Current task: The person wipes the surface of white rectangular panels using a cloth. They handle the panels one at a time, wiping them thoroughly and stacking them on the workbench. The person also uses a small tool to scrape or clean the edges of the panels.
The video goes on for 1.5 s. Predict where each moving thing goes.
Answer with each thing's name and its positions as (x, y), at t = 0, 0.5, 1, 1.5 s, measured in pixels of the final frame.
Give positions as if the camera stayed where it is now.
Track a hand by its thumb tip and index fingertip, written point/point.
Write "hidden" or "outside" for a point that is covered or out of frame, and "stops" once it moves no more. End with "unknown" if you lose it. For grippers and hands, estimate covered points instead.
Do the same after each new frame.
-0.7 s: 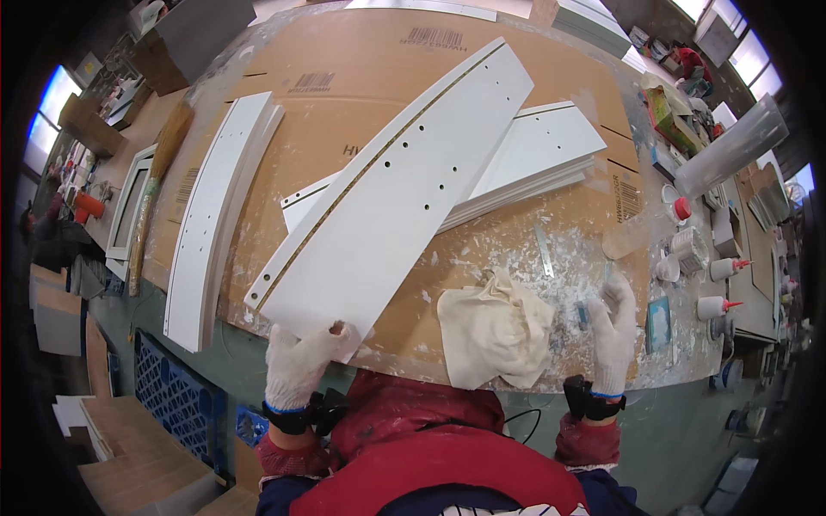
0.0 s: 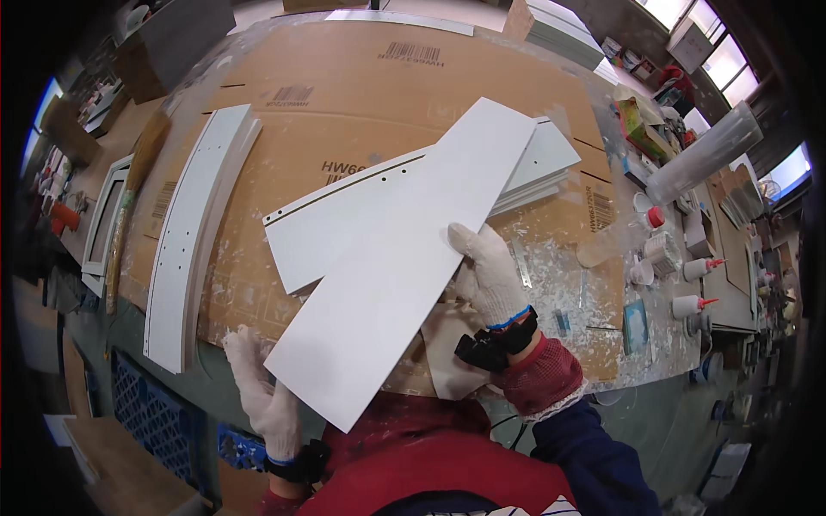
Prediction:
white rectangular panel: (407, 252) (391, 246) (385, 252) (374, 272)
off-white wiping cloth: (454, 351) (454, 351) (461, 346) (381, 268)
left hand: (280, 359)/(236, 336) (307, 391)/(318, 381) (289, 383)/(299, 361) (316, 378)/(318, 368)
right hand: (458, 224)/(443, 210) (430, 238)/(416, 240) (467, 360)/(459, 317) (431, 264)/(394, 234)

